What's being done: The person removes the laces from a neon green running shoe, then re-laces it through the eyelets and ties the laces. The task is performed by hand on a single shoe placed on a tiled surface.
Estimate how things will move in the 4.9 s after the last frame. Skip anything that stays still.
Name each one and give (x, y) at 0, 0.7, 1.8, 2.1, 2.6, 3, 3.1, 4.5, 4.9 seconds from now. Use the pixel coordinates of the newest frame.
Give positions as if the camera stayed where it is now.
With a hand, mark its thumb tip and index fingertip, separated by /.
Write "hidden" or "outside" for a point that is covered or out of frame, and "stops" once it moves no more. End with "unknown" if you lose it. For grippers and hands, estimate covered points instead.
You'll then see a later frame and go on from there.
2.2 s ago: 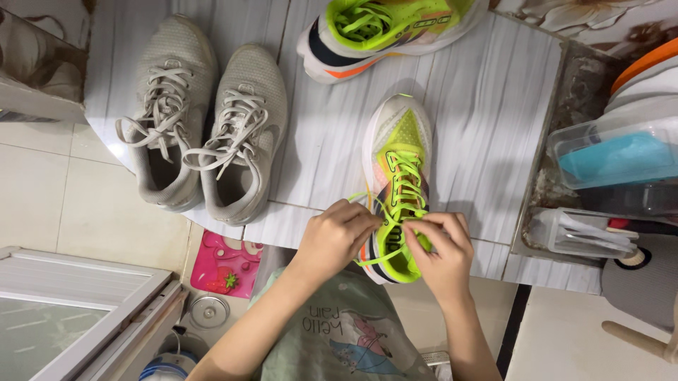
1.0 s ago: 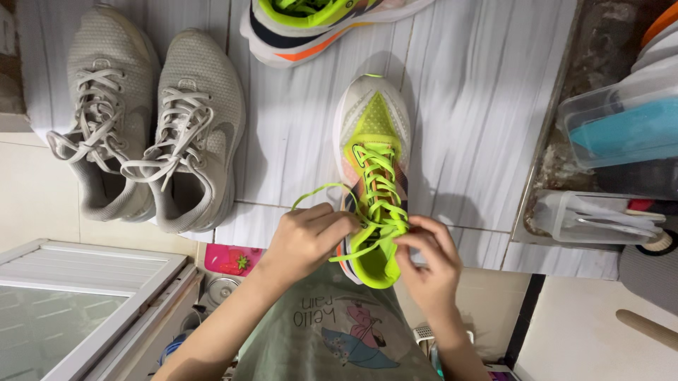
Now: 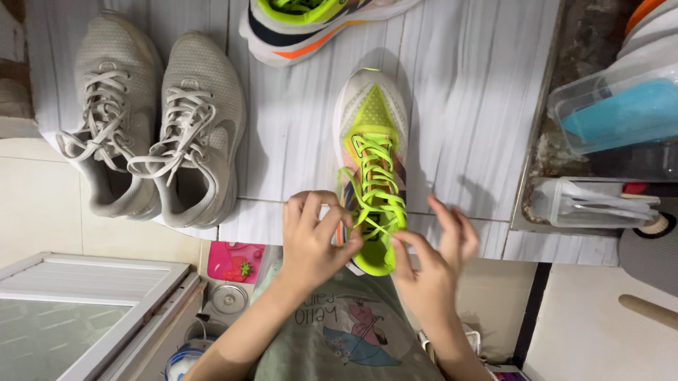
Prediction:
neon green shoelace: (375, 193) (383, 197) (380, 168) (379, 163) (381, 166) (382, 159) (382, 162) (374, 215) (374, 240)
left hand: (352, 228)/(345, 220) (360, 227)/(346, 210) (353, 221)/(351, 209) (348, 223)/(346, 210) (355, 220)/(369, 200) (360, 224)/(341, 196) (366, 237)/(336, 220) (378, 240)/(391, 227) (350, 246)/(347, 237)
right hand: (393, 241)/(397, 237) (397, 251)/(405, 230) (402, 215)/(409, 204) (409, 218)/(412, 210) (407, 218)/(403, 204) (399, 221)/(416, 214) (391, 237)/(411, 224) (390, 244)/(392, 235) (370, 274)/(381, 270)

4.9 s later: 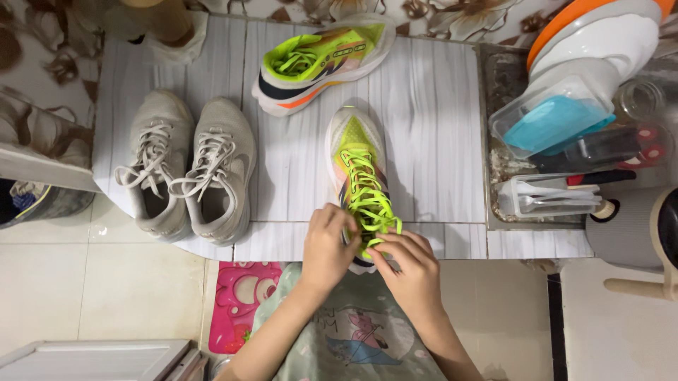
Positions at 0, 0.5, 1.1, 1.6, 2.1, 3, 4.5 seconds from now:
neon green running shoe: (358, 182) (359, 183) (362, 191) (366, 191) (441, 94) (436, 64) (429, 92)
neon green running shoe: (321, 64) (321, 64) (321, 64) (321, 64) (321, 64) (320, 46) (352, 188)
neon green shoelace: (369, 201) (371, 198) (369, 201) (442, 74) stops
left hand: (354, 238)/(350, 227) (352, 240)/(366, 200) (371, 263)/(368, 225) (363, 226)/(350, 186) (439, 129)/(420, 99) (271, 37)/(261, 17) (342, 220)/(329, 192)
right hand: (373, 252)/(382, 247) (381, 261)/(369, 241) (396, 243)/(398, 232) (390, 220)/(387, 202) (456, 122)/(456, 104) (404, 96)/(411, 71) (361, 226)/(369, 219)

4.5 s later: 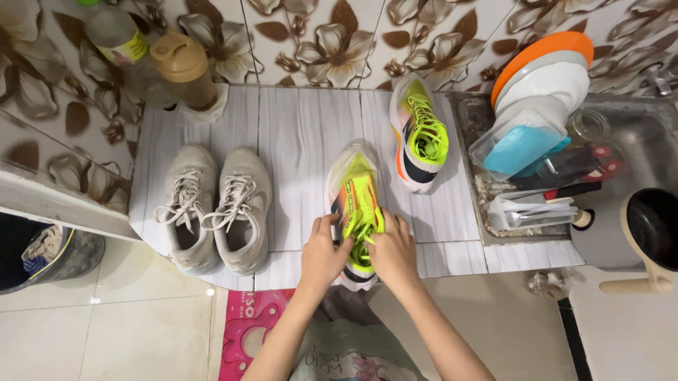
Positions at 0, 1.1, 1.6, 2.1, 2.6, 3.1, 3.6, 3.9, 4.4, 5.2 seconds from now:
neon green shoelace: (362, 239) (313, 232) (290, 238) (281, 232) (290, 245) (292, 218) (305, 217) (347, 197) (334, 196) (304, 217)
left hand: (350, 239)/(336, 217) (221, 243)/(231, 247) (274, 232)/(286, 233) (257, 218)/(264, 221) (282, 226)/(287, 244) (180, 228)/(183, 251) (157, 194)/(176, 197) (250, 205)/(237, 170) (308, 253)/(305, 250) (302, 243)/(289, 211)
right hand: (367, 245)/(372, 239) (454, 183)/(454, 197) (326, 232)/(317, 206) (302, 230)/(295, 222) (305, 227)/(302, 186) (397, 184)/(389, 184) (425, 183)/(418, 180) (431, 178)/(427, 171) (377, 207)/(377, 197) (320, 246)/(316, 237)

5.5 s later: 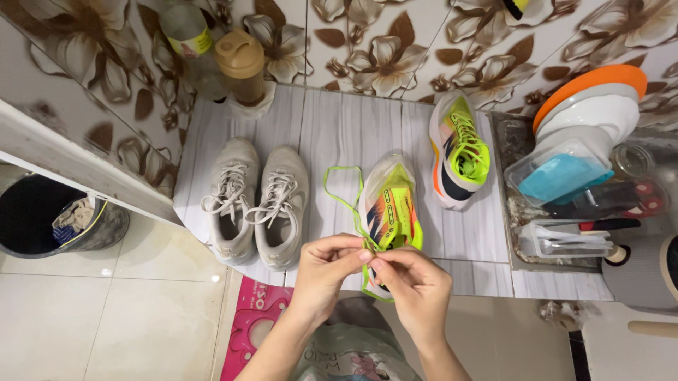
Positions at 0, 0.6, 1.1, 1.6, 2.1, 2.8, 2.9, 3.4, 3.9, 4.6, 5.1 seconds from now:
neon green shoelace: (362, 233) (359, 233) (409, 284) (430, 328) (439, 309) (442, 335) (452, 347) (448, 290) (437, 288) (444, 307) (487, 276)
left hand: (364, 254)/(366, 243) (360, 253)/(357, 240) (396, 295)/(404, 313) (415, 379)/(412, 325) (379, 339)/(385, 353) (402, 335)/(397, 340) (415, 340)/(412, 339) (395, 328)/(393, 342) (390, 334)/(386, 348) (390, 338)/(386, 352) (376, 327)/(378, 329)
right hand: (379, 264)/(378, 256) (374, 256)/(374, 239) (483, 249)/(473, 249) (485, 289)/(480, 283) (511, 269)/(508, 265) (455, 304)/(441, 293) (425, 330)/(417, 328) (473, 268)/(465, 269) (498, 237)/(499, 233) (450, 292)/(443, 289) (506, 269)/(503, 262)

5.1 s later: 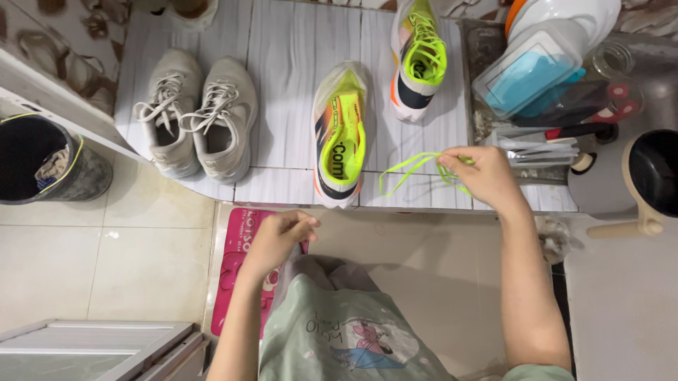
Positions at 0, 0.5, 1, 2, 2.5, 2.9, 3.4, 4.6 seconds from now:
neon green shoelace: (426, 171) (395, 161) (406, 144) (415, 108) (417, 107) (409, 105) (400, 103) (403, 107)
left hand: (310, 222)/(315, 227) (345, 203)/(348, 201) (388, 106)/(391, 108) (352, 103)/(351, 95) (352, 96)/(351, 90) (338, 94)/(335, 89) (335, 99)/(332, 93) (324, 97)/(324, 94)
right hand: (443, 161)/(443, 156) (412, 145)/(398, 125) (394, 119)/(393, 116) (365, 98)/(364, 91) (361, 104)/(354, 96) (351, 99)/(348, 92) (349, 97)/(346, 92) (350, 105)/(343, 96)

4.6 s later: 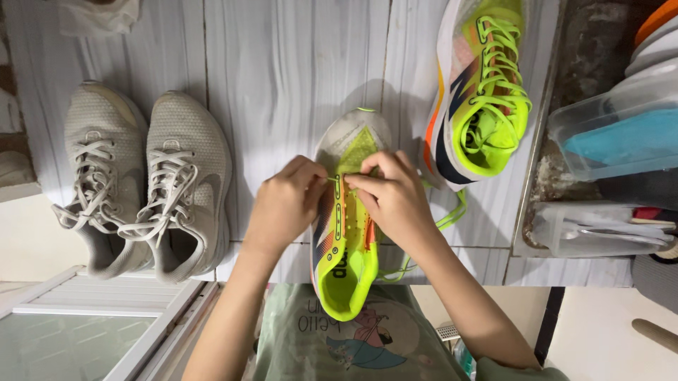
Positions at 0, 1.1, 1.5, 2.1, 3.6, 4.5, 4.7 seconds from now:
neon green shoelace: (436, 217) (395, 241) (311, 185) (353, 200) (324, 182) (305, 194) (304, 207)
left hand: (321, 181)/(321, 176) (323, 188)/(319, 186) (193, 184)/(191, 182) (324, 193)/(324, 186) (296, 179)/(295, 175) (220, 227)/(210, 223) (187, 269)/(182, 266)
right hand: (359, 190)/(350, 179) (363, 196)/(360, 182) (364, 195)/(358, 182) (363, 195)/(358, 182) (420, 237)/(422, 206) (413, 229)/(411, 215) (415, 242)/(414, 225)

